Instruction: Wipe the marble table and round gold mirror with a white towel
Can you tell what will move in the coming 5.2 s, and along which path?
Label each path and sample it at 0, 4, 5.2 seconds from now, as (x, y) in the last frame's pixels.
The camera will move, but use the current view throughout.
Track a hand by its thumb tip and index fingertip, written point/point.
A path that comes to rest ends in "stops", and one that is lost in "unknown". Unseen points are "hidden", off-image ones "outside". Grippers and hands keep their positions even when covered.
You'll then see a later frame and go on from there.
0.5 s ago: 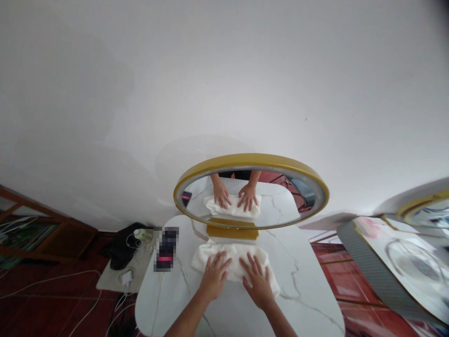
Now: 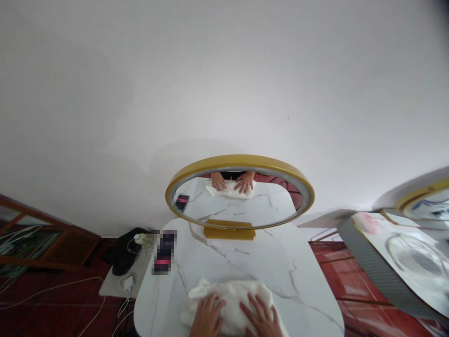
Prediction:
white folded towel: (234, 305) (237, 272) (230, 270)
left hand: (217, 320)/(225, 302) (226, 286)/(230, 272) (211, 277)/(215, 272)
right hand: (250, 328)/(242, 303) (228, 287)/(222, 272) (245, 285)/(241, 268)

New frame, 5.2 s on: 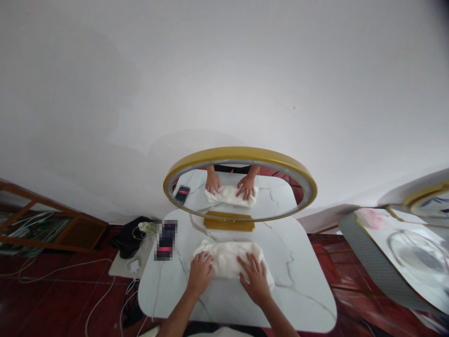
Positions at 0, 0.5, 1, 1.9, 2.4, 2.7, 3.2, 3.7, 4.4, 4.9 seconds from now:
white folded towel: (229, 259) (230, 289) (229, 246) (228, 267) (228, 261) (228, 296) (228, 260) (229, 261) (228, 286) (227, 249)
left hand: (210, 265)/(214, 261) (206, 299)/(213, 288) (214, 257)/(216, 246) (207, 273)/(212, 265) (208, 267)/(212, 264) (207, 287)/(207, 294) (210, 262)/(213, 260) (210, 262)/(213, 261) (209, 269)/(208, 277) (212, 264)/(215, 250)
right hand: (243, 274)/(239, 258) (247, 305)/(242, 286) (243, 258)/(239, 243) (242, 280)/(238, 265) (243, 275)/(238, 259) (244, 315)/(241, 294) (239, 274)/(238, 258) (239, 269)/(239, 258) (241, 273)/(241, 280) (239, 266)/(238, 248)

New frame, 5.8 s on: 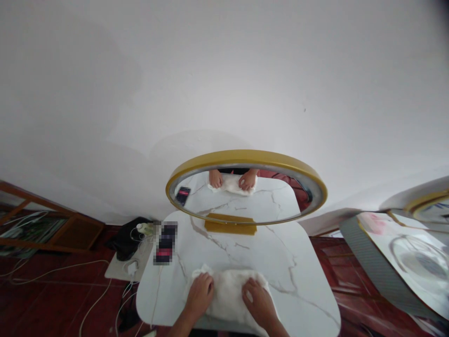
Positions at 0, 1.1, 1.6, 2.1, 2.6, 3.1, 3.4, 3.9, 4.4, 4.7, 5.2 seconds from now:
white folded towel: (231, 295) (230, 310) (200, 291) (221, 292) (233, 298) (209, 293) (233, 296) (286, 300) (292, 270) (286, 240) (289, 249)
left hand: (211, 284)/(213, 288) (211, 294)/(209, 304) (180, 296)/(184, 286) (201, 297)/(204, 288) (212, 296)/(215, 295) (189, 292)/(192, 291) (212, 295)/(214, 295) (262, 319)/(268, 302) (274, 289)/(275, 269) (275, 258)/(273, 242) (275, 261)/(275, 252)
right hand: (245, 292)/(243, 295) (246, 299)/(246, 306) (218, 300)/(215, 287) (240, 296)/(236, 294) (246, 304)/(242, 291) (227, 300)/(223, 288) (252, 302)/(247, 290) (302, 307)/(298, 297) (301, 288)/(301, 274) (292, 258)/(295, 243) (299, 268)/(300, 252)

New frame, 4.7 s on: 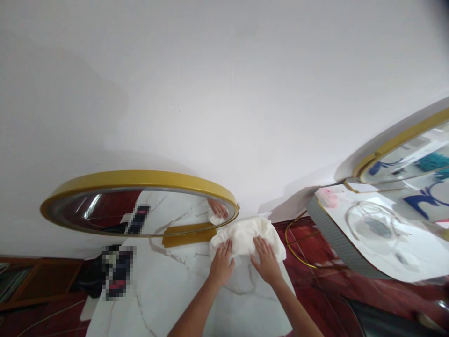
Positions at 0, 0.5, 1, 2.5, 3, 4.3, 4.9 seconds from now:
white folded towel: (246, 238) (247, 246) (253, 298) (254, 301) (198, 318) (185, 298) (185, 300)
left hand: (233, 260)/(232, 242) (231, 265)/(234, 254) (224, 307)/(233, 305) (226, 322)/(233, 312) outside/(170, 336) (164, 297)/(168, 300) (164, 298)/(169, 300)
right hand: (252, 255)/(255, 239) (257, 265)/(257, 248) (271, 322)/(265, 299) (269, 323)/(267, 299) outside/(210, 315) (196, 300)/(199, 300) (199, 290)/(202, 298)

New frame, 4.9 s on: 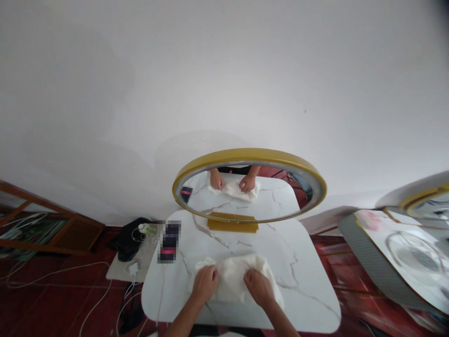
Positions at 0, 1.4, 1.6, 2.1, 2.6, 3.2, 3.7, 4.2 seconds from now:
white folded towel: (234, 279) (236, 269) (234, 247) (235, 265) (236, 290) (233, 250) (225, 257) (207, 253)
left hand: (214, 272)/(217, 276) (216, 267)/(218, 273) (216, 261)/(219, 253) (215, 265)/(217, 269) (215, 281)/(216, 287) (217, 270)/(220, 254) (208, 264)/(213, 251) (199, 237)/(203, 227)
right hand: (247, 273)/(248, 282) (246, 269)/(246, 273) (244, 266)/(243, 252) (247, 270)/(244, 270) (244, 280)/(247, 289) (245, 272)/(243, 252) (236, 282)/(237, 261) (205, 295)/(205, 265)

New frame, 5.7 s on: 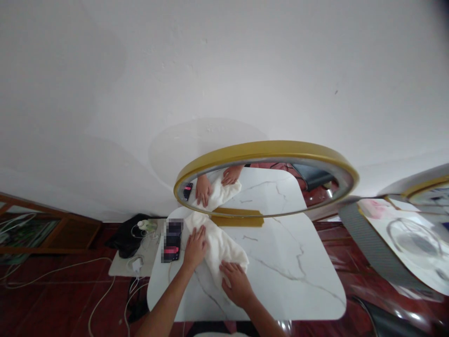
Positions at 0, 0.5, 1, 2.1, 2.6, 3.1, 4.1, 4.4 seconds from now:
white folded towel: (215, 251) (243, 277) (217, 280) (242, 248) (237, 265) (214, 255) (245, 292) (244, 276)
left hand: (202, 242)/(206, 228) (220, 290)/(224, 275) (195, 296)/(198, 280) (227, 254)/(226, 246) (217, 265)/(218, 254) (204, 236)/(204, 226) (223, 303)/(223, 292) (223, 281)/(223, 276)
right hand: (225, 281)/(219, 268) (259, 288)/(255, 275) (226, 299)/(221, 274) (252, 257)/(248, 242) (247, 282)/(245, 262) (216, 301)/(213, 268) (265, 317)/(257, 294) (260, 289)/(253, 273)

